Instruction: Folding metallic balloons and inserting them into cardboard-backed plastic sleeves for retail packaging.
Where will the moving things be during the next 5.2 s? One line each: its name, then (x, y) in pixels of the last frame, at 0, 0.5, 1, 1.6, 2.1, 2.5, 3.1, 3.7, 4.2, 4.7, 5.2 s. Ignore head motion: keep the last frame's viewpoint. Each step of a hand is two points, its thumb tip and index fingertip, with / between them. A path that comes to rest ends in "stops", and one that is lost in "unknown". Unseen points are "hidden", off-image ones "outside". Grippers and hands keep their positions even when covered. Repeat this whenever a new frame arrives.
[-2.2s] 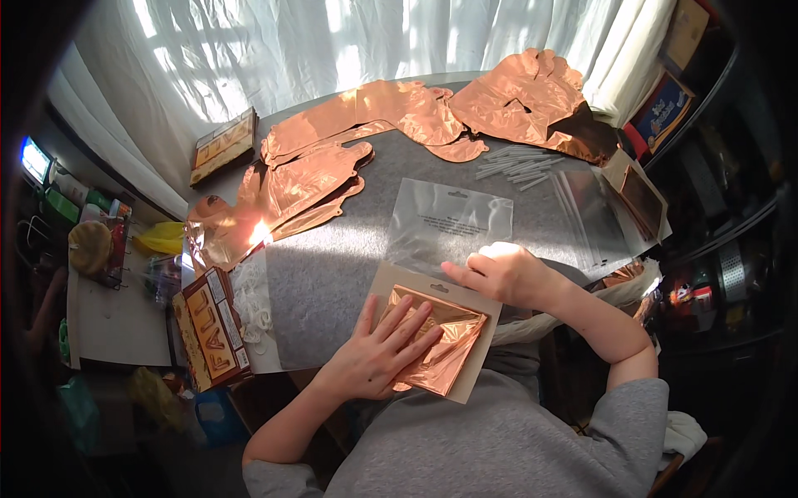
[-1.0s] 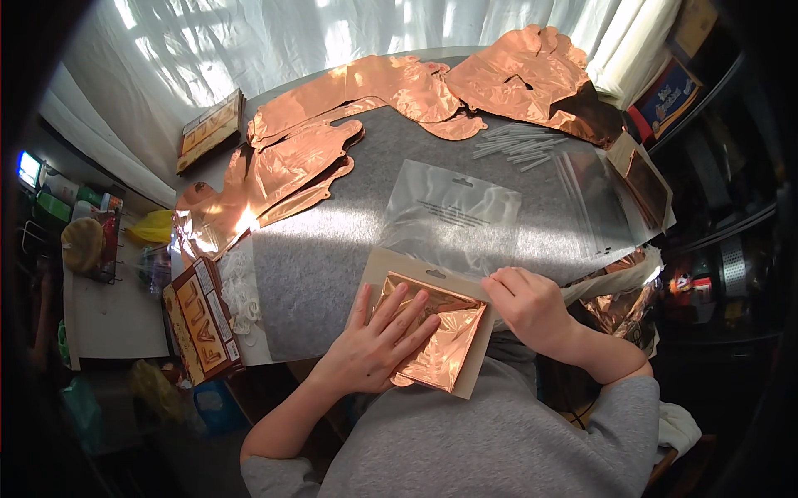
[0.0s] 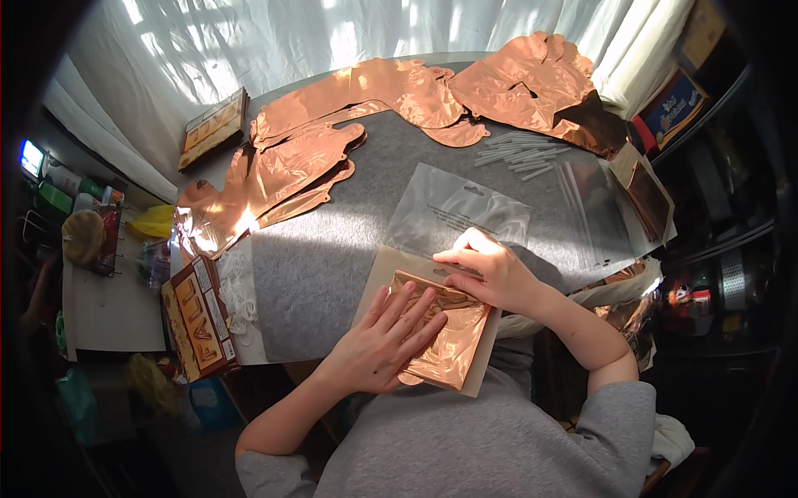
folded copper foil balloons on cardboard backing: (434, 324) (434, 325) (433, 327) (431, 326) (428, 324) (432, 312) (456, 268) (435, 277) (407, 263) (422, 275) (414, 265)
clear plastic sleeve with printed warning: (456, 220) (457, 221) (456, 225) (451, 245) (454, 244) (453, 242) (455, 261) (435, 274) (407, 263) (422, 275) (414, 265)
left hand: (426, 368)/(445, 315) (423, 369)/(444, 312) (424, 370)/(443, 318) (417, 370)/(438, 317) (406, 379)/(430, 370) (415, 371)/(435, 358) (437, 337)/(454, 319) (399, 292)/(395, 268) (356, 293)/(343, 272) (324, 299)/(334, 289) (310, 295)/(322, 272)
right hand: (450, 283)/(440, 260) (456, 283)/(430, 269) (456, 293)/(443, 277) (456, 310)/(445, 295) (444, 293)/(414, 257) (430, 303)/(394, 269) (434, 306)/(397, 276) (444, 314)/(442, 272) (467, 256)/(469, 240) (499, 253)/(479, 239) (496, 242)/(474, 239)

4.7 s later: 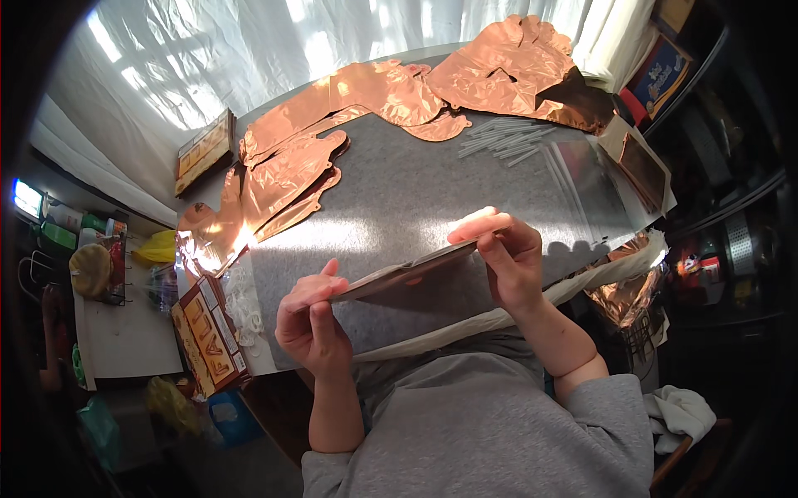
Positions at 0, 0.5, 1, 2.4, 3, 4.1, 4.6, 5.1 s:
folded copper foil balloons on cardboard backing: (409, 271) (403, 263) (400, 261) (395, 277) (393, 276) (400, 276) stops
clear plastic sleeve with printed warning: (409, 271) (403, 263) (400, 261) (394, 275) (393, 275) (400, 276) stops
left hand: (318, 303)/(327, 293) (306, 301)/(317, 278) (351, 287)/(339, 267) (406, 303)/(400, 252) (395, 295)/(393, 245) (396, 295)/(397, 247) unknown
right hand: (484, 242)/(463, 230) (481, 231)/(460, 231) (474, 240)/(459, 211) (438, 324)/(420, 271) (420, 316)/(397, 296) (437, 350)/(429, 325) (429, 346)/(430, 321) (443, 340)/(432, 322)

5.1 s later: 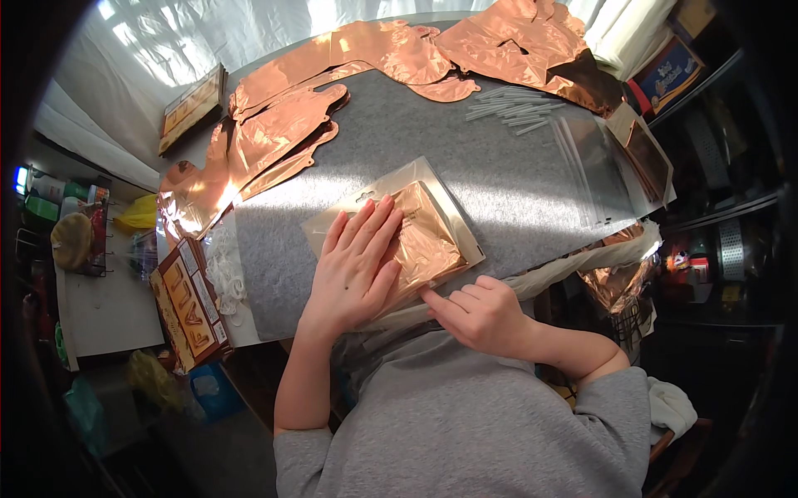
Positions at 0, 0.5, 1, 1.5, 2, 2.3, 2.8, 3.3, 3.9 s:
right hand: (438, 312)/(429, 292) (426, 318)/(429, 288) (435, 330)/(428, 293) (417, 336)/(423, 291) (427, 341)/(426, 297) (436, 330)/(430, 266) (427, 314)/(422, 230) (533, 147)/(526, 134) (528, 254)/(527, 255)

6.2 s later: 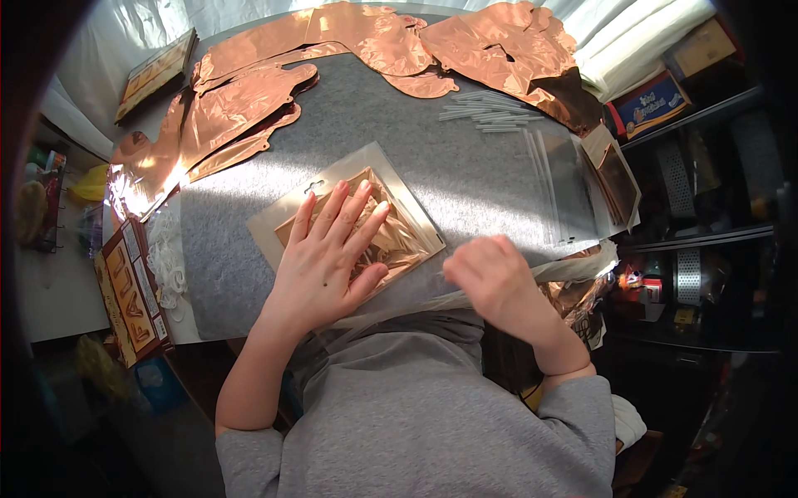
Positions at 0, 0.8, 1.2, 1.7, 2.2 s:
folded copper foil balloons on cardboard backing: (350, 230) (355, 230) (351, 237) (349, 234) (353, 257)
clear plastic sleeve with printed warning: (350, 230) (355, 230) (349, 235) (348, 231) (350, 253)
left hand: (384, 266)/(381, 205) (382, 262)/(380, 198) (299, 299)/(320, 261) (339, 324)/(336, 306) (331, 327)/(328, 329)
right hand: (454, 277)/(455, 268) (412, 273)/(408, 246) (383, 310)/(369, 297) (444, 357)/(433, 326) (424, 299)/(429, 282)

